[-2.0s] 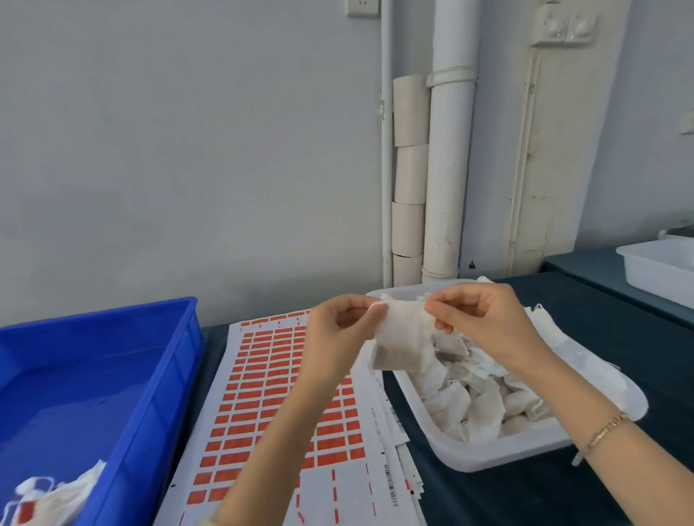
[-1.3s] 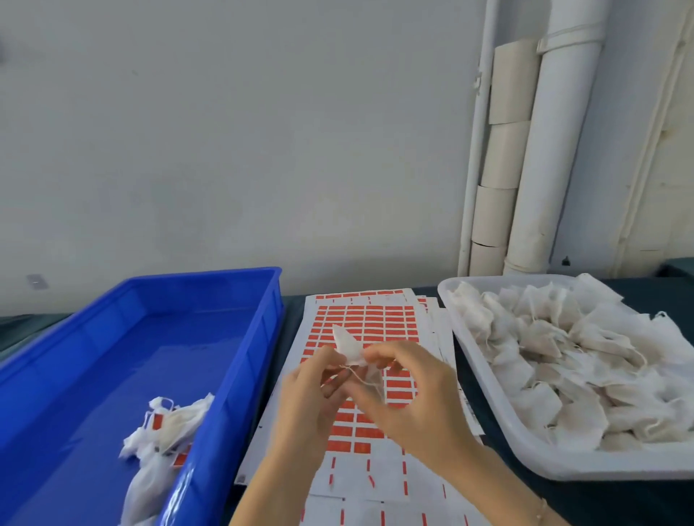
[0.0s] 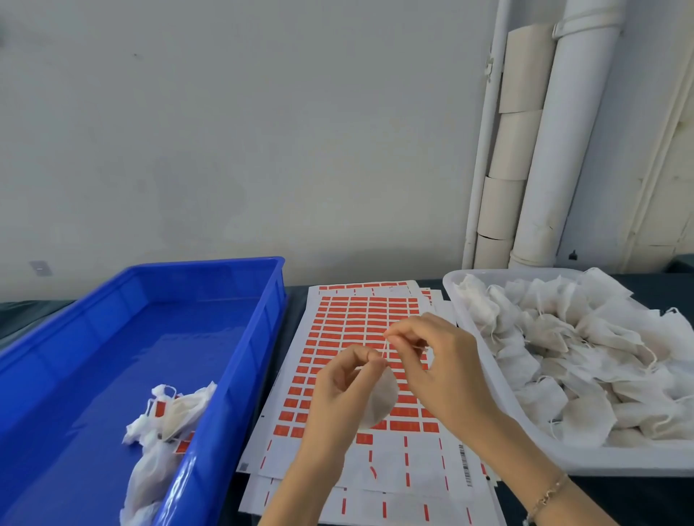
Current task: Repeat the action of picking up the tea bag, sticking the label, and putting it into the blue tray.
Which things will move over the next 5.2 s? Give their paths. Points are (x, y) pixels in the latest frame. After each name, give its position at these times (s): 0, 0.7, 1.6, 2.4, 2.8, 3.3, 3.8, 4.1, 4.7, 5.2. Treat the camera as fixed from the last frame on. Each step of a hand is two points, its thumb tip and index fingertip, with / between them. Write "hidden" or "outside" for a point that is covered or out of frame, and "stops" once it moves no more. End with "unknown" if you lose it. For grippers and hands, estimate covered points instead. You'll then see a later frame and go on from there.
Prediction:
white drawstring tea bag: (378, 397) (374, 387) (372, 386) (368, 398) (370, 396) (375, 407) (371, 416) (375, 418) (377, 427) (361, 436)
left hand: (382, 347)/(390, 356) (380, 362)/(396, 367) (364, 359)/(386, 359) (359, 367)/(375, 367) (365, 367)/(382, 371) (379, 373)/(380, 373) (381, 376)/(382, 386) (387, 386)/(389, 399) (370, 388)/(377, 399) (378, 380)/(380, 385)
right hand: (386, 341)/(382, 331) (421, 319)/(423, 312) (374, 368)/(379, 344) (377, 383)/(374, 382) (376, 373)/(378, 380) (383, 397)/(385, 380) (386, 406)/(386, 382) (384, 413)/(388, 397) (399, 381)/(405, 383) (393, 370)/(400, 368)

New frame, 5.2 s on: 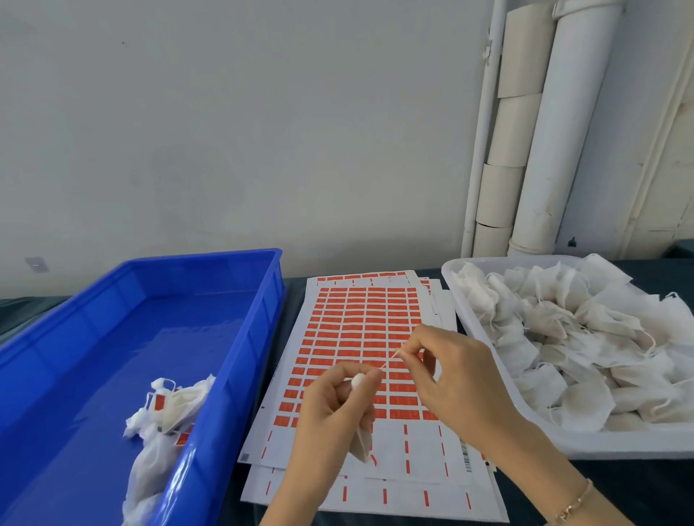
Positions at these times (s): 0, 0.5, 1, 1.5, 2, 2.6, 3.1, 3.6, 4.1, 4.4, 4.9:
white drawstring tea bag: (361, 425) (332, 444) (331, 443) (330, 426) (330, 409) (330, 406) (330, 402) (320, 410) (309, 418) (321, 429) (326, 428)
top sheet of red labels: (359, 363) (359, 363) (353, 361) (348, 363) (353, 364) (352, 366) (350, 364) (348, 365) (348, 363) (343, 366) (343, 366)
small red label: (362, 423) (362, 423) (362, 423) (362, 423) (361, 406) (358, 407) (356, 411) (352, 407) (325, 377) (350, 389) (399, 371)
left hand: (377, 369)/(379, 374) (345, 402)/(339, 380) (341, 407)/(346, 399) (358, 416)/(356, 395) (371, 414)/(366, 388) (372, 412)/(371, 394) (368, 411)/(369, 398) (361, 402)/(355, 405) (320, 361)/(324, 364) (346, 369)/(350, 376) (337, 363)/(343, 336)
right hand: (392, 359)/(399, 358) (402, 482)/(383, 420) (388, 401)/(413, 379) (374, 422)/(379, 411) (383, 414)/(380, 390) (383, 417)/(378, 391) (377, 425)/(382, 396) (376, 426)/(386, 399) (356, 427)/(357, 441) (363, 403)/(373, 386) (397, 370)/(396, 363)

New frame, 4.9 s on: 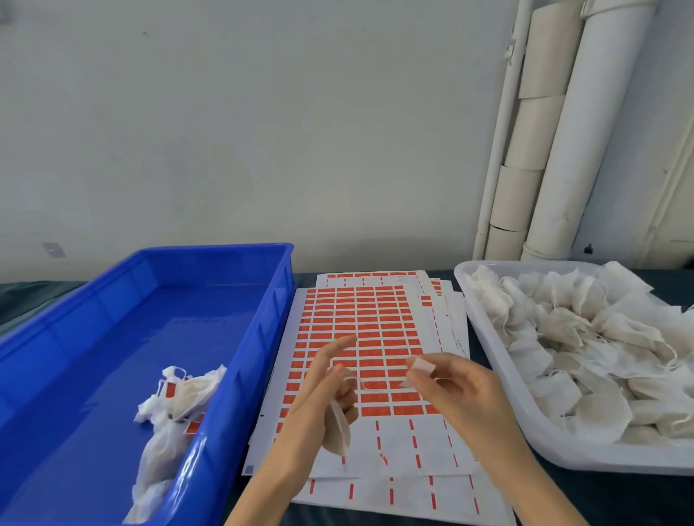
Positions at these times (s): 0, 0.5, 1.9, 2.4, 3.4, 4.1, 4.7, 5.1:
white drawstring tea bag: (336, 425) (329, 425) (344, 441) (344, 442) (327, 443) (342, 450) (336, 452) (334, 461)
small red label: (420, 371) (419, 379) (402, 398) (404, 402) (369, 373) (387, 379) (386, 382) (394, 388)
left hand: (350, 360)/(356, 333) (346, 370)/(359, 365) (396, 393)/(392, 388) (397, 395)/(396, 392) (363, 376)/(363, 377) (383, 384)/(383, 385) (381, 382)/(382, 382) (385, 390)/(395, 395)
right hand: (410, 370)/(408, 363) (415, 371)/(376, 384) (397, 392)/(392, 395) (396, 396)/(394, 397) (396, 385)/(413, 357) (395, 381)/(397, 374) (405, 382)/(395, 351) (399, 379)/(390, 364)

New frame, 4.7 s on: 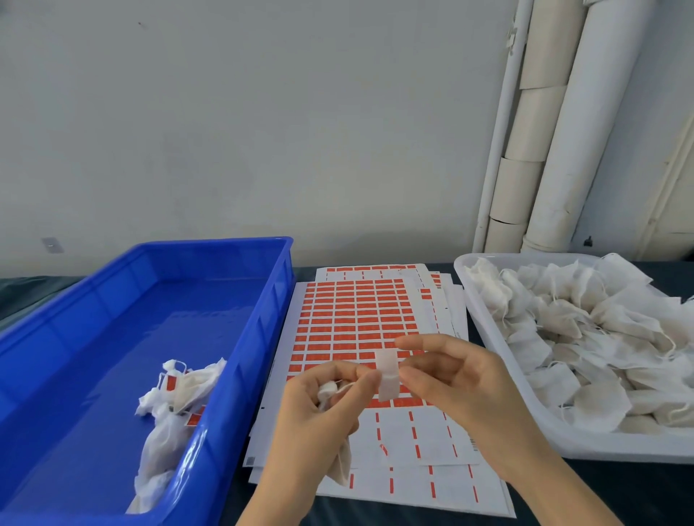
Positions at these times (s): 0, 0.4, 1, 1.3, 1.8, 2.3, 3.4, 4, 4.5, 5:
white drawstring tea bag: (337, 442) (334, 451) (336, 450) (337, 450) (340, 450) (348, 445) (179, 393) (194, 389) (203, 387) (203, 387)
small red label: (387, 373) (394, 379) (395, 389) (396, 388) (394, 387) (389, 382) hidden hidden (216, 377) (216, 377)
left hand: (381, 373)/(383, 374) (386, 381)/(396, 386) (385, 377)/(391, 395) (384, 376)/(372, 412) (383, 375)/(378, 406) (388, 373)/(395, 386) (181, 365)/(176, 354) (213, 338)/(217, 321) (504, 338)/(510, 329) (610, 417)/(587, 391)
right hand: (406, 373)/(395, 342) (400, 370)/(390, 355) (411, 382)/(396, 364) (408, 383)/(395, 369) (408, 396)/(395, 373) (397, 405)/(384, 376) (177, 369)/(169, 360) (236, 354)/(229, 344) (526, 337)/(514, 331) (621, 421)/(592, 390)

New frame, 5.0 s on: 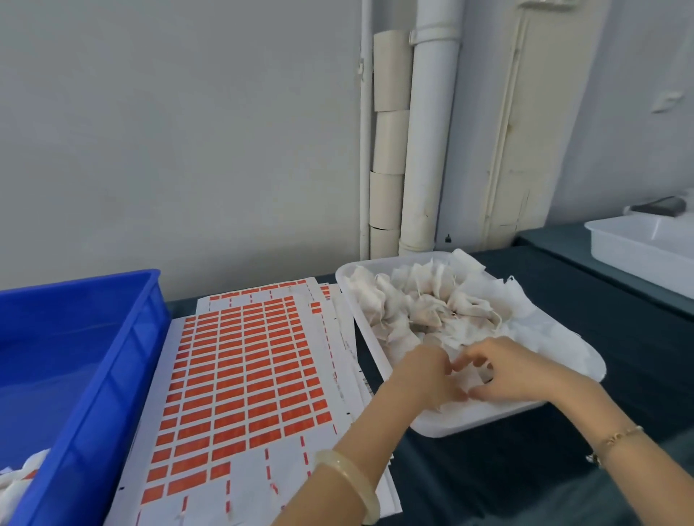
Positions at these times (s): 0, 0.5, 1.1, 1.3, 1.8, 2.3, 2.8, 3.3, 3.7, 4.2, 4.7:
white drawstring tea bag: (466, 380) (461, 384) (404, 312) (354, 335) (251, 378) (258, 406) (255, 421) (270, 426) (278, 437) (271, 419) (259, 389)
left hand: (462, 392)/(447, 372) (446, 376)/(438, 379) (409, 313)/(402, 299) (353, 323)/(347, 311) (275, 372)/(262, 374) (289, 386)/(264, 371) (261, 379)/(256, 372) (269, 368)/(280, 379) (275, 363)/(280, 380) (271, 381)/(294, 400) (289, 388)/(275, 359)
right hand: (470, 393)/(448, 372) (465, 374)/(457, 380) (417, 297)/(415, 300) (362, 307)/(359, 312) (245, 371)/(262, 364) (257, 365)/(250, 354) (274, 372)/(269, 358) (275, 369)/(270, 365) (284, 341)/(283, 341) (321, 316)/(317, 314) (285, 401)/(280, 419)

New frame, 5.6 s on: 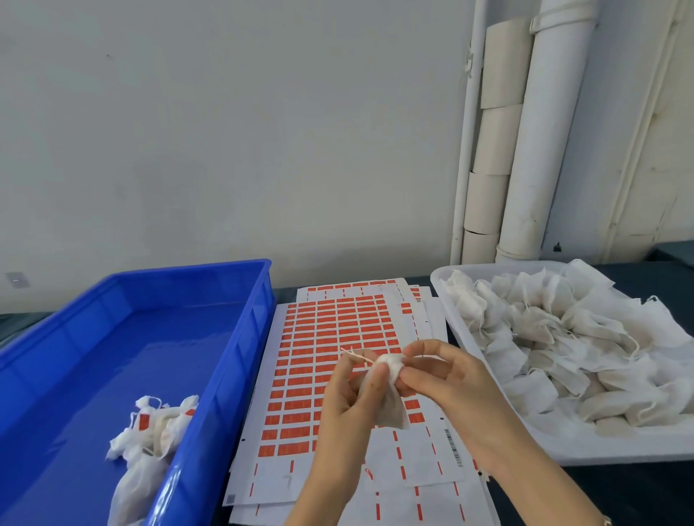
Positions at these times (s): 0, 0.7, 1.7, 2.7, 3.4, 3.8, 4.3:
white drawstring tea bag: (390, 393) (388, 408) (392, 417) (380, 413) (344, 434) (325, 464) (326, 472)
left hand: (387, 362)/(390, 354) (385, 372)/(401, 375) (393, 379)/(400, 380) (369, 361)/(384, 354) (357, 385)/(356, 387) (332, 422)/(334, 426) (334, 426)/(335, 428)
right hand: (392, 364)/(399, 347) (402, 389)/(395, 392) (401, 399)/(399, 379) (405, 354)/(406, 348) (395, 371)/(396, 367) (416, 474)/(404, 412) (409, 402)/(432, 382)

